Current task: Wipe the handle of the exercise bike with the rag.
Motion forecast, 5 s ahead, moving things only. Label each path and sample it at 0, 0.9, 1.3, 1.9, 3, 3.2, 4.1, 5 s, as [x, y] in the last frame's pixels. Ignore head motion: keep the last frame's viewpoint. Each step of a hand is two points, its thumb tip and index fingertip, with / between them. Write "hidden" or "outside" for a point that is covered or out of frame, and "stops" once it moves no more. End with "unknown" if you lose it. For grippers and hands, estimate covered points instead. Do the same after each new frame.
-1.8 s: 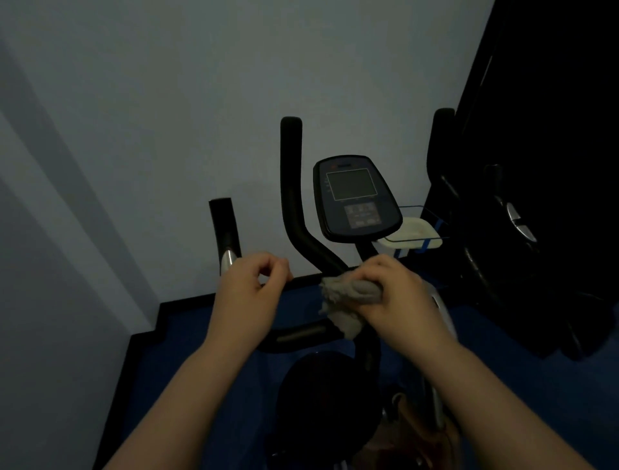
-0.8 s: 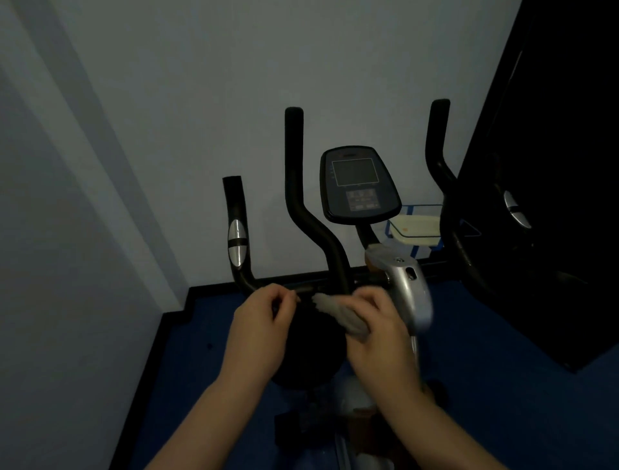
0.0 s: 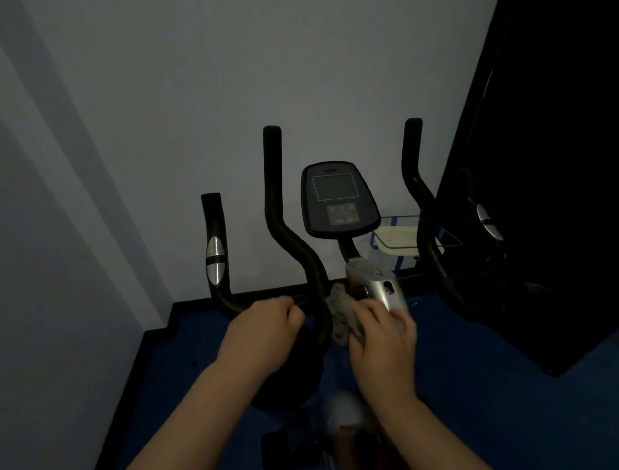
grey rag: [342, 313] [346, 284] [341, 288] [338, 286] [337, 285] [336, 284] [336, 282] [337, 287]
left hand: [295, 305]/[288, 329] [292, 311]/[282, 336] [293, 310]/[283, 337] [291, 313]/[283, 336] [297, 302]/[287, 326] [295, 301]/[285, 326] [293, 309]/[284, 331] [285, 320]/[286, 330]
right hand: [352, 338]/[349, 303] [354, 303]/[346, 275] [344, 307]/[335, 278] [345, 298]/[333, 275] [344, 287]/[334, 283] [342, 287]/[332, 281] [341, 279]/[326, 275] [340, 293]/[327, 276]

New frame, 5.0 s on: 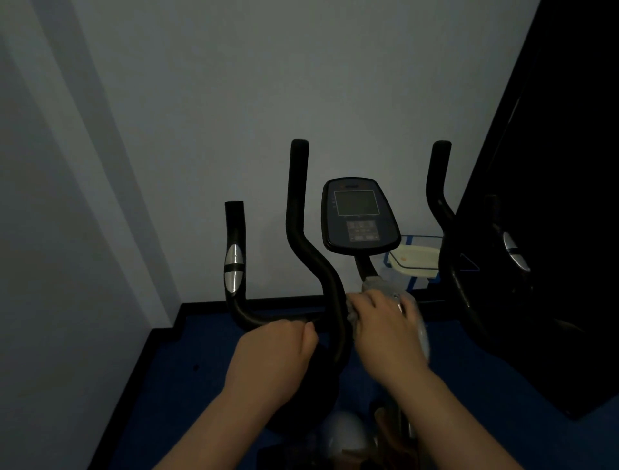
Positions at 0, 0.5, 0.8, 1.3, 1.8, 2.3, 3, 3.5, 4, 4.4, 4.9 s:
grey rag: [354, 306] [353, 305] [353, 305] [354, 316] [352, 312] [304, 314] [277, 321] [264, 321] [240, 314] [237, 277] [235, 246]
left hand: [300, 336]/[300, 347] [300, 332]/[298, 344] [302, 331]/[299, 343] [307, 325]/[300, 343] [305, 330]/[295, 351] [278, 330]/[289, 349] [271, 333]/[276, 361] [241, 336]/[249, 357] [217, 248]/[224, 227] [240, 201]/[253, 202] [236, 201]/[252, 202]
right hand: [357, 312]/[344, 293] [356, 313]/[343, 292] [359, 299]/[342, 287] [359, 328]/[350, 301] [358, 322]/[347, 297] [306, 316]/[291, 294] [271, 314]/[264, 297] [263, 317]/[255, 300] [230, 306]/[247, 303] [239, 257]/[243, 271] [234, 232]/[240, 239]

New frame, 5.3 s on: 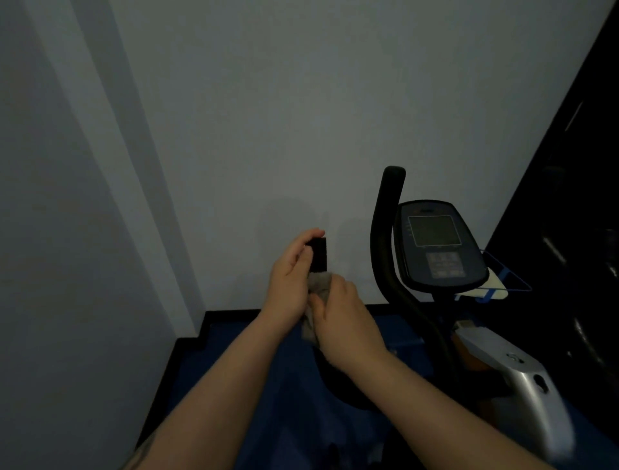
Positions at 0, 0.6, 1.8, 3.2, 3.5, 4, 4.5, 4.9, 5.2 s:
grey rag: [316, 296] [312, 265] [320, 327] [346, 385] [358, 395] [383, 390] [354, 387] stops
left hand: [309, 246]/[326, 232] [302, 246]/[322, 235] [298, 301]/[313, 283] [315, 345]/[333, 345] [311, 344]/[328, 338] [321, 352]/[315, 313] [331, 358]/[320, 313] [316, 348]/[320, 315] [312, 345]/[318, 314]
right hand: [312, 285]/[317, 280] [312, 254]/[314, 251] [304, 315]/[310, 304] [324, 391]/[342, 363] [347, 409]/[358, 377] [372, 393]/[377, 380] [339, 379]/[353, 383] [327, 377]/[338, 374] [330, 338]/[327, 366]

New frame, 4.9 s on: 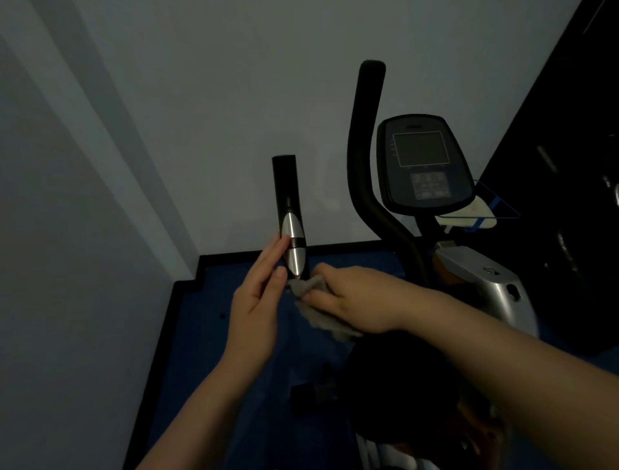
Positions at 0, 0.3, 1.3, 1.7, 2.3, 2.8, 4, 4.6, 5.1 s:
grey rag: [319, 306] [323, 306] [329, 307] [350, 308] [331, 279] [289, 227] [284, 165] [297, 244] [296, 231]
left hand: [285, 269]/[290, 236] [281, 266]/[287, 235] [290, 254]/[289, 224] [313, 256]/[311, 220] [294, 257]/[281, 218] [268, 235]/[280, 214] [285, 249]/[296, 245] [314, 284]/[319, 265] [302, 303]/[301, 291]
right hand: [299, 297]/[313, 295] [298, 257]/[301, 288] [307, 305]/[317, 298] [337, 310]/[333, 293] [309, 231]/[296, 241] [278, 209]/[291, 216] [265, 153]/[278, 164] [277, 245]/[279, 232] [272, 227]/[281, 222]

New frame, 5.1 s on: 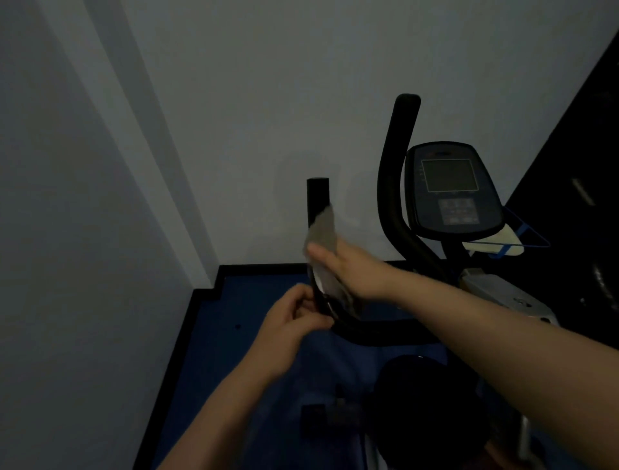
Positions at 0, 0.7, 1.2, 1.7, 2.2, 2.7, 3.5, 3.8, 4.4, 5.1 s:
grey rag: [324, 250] [320, 220] [316, 198] [322, 252] [339, 310] [342, 318] [448, 382] [483, 365] [465, 331] [386, 329]
left hand: [329, 321]/[327, 309] [314, 276]/[310, 249] [315, 276]/[310, 248] [288, 250]/[291, 240] [321, 263]/[333, 238] [325, 263]/[330, 238] [390, 345]/[408, 339] [394, 345]/[416, 349] [362, 359]/[388, 352] [333, 271]/[340, 243]
right hand: [303, 244]/[310, 240] [308, 208]/[316, 217] [305, 185]/[316, 197] [307, 233]/[304, 240] [319, 315]/[333, 334] [326, 324]/[342, 324] [459, 398]/[453, 388] [478, 363]/[471, 384] [469, 280]/[447, 300] [328, 297]/[322, 320]

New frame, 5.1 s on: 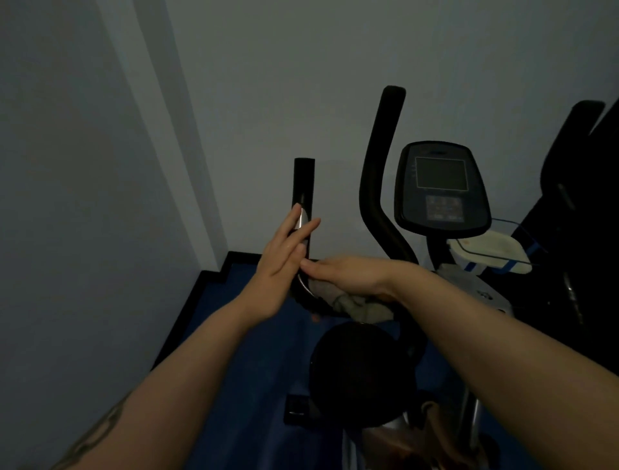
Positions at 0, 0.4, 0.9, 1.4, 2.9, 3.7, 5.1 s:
grey rag: [348, 301] [321, 295] [312, 263] [320, 259] [334, 303] [341, 306] [308, 274]
left hand: [305, 242]/[317, 219] [299, 245]/[315, 223] [295, 245]/[317, 231] [288, 244]/[315, 235] [287, 249]/[315, 236] [290, 249]/[317, 237] [279, 222]/[299, 206]
right hand: [295, 263]/[293, 288] [299, 261]/[298, 284] [291, 296]/[308, 248] [334, 263]/[347, 244] [330, 300]/[350, 303] [348, 307]/[358, 314] [285, 274]/[303, 272]

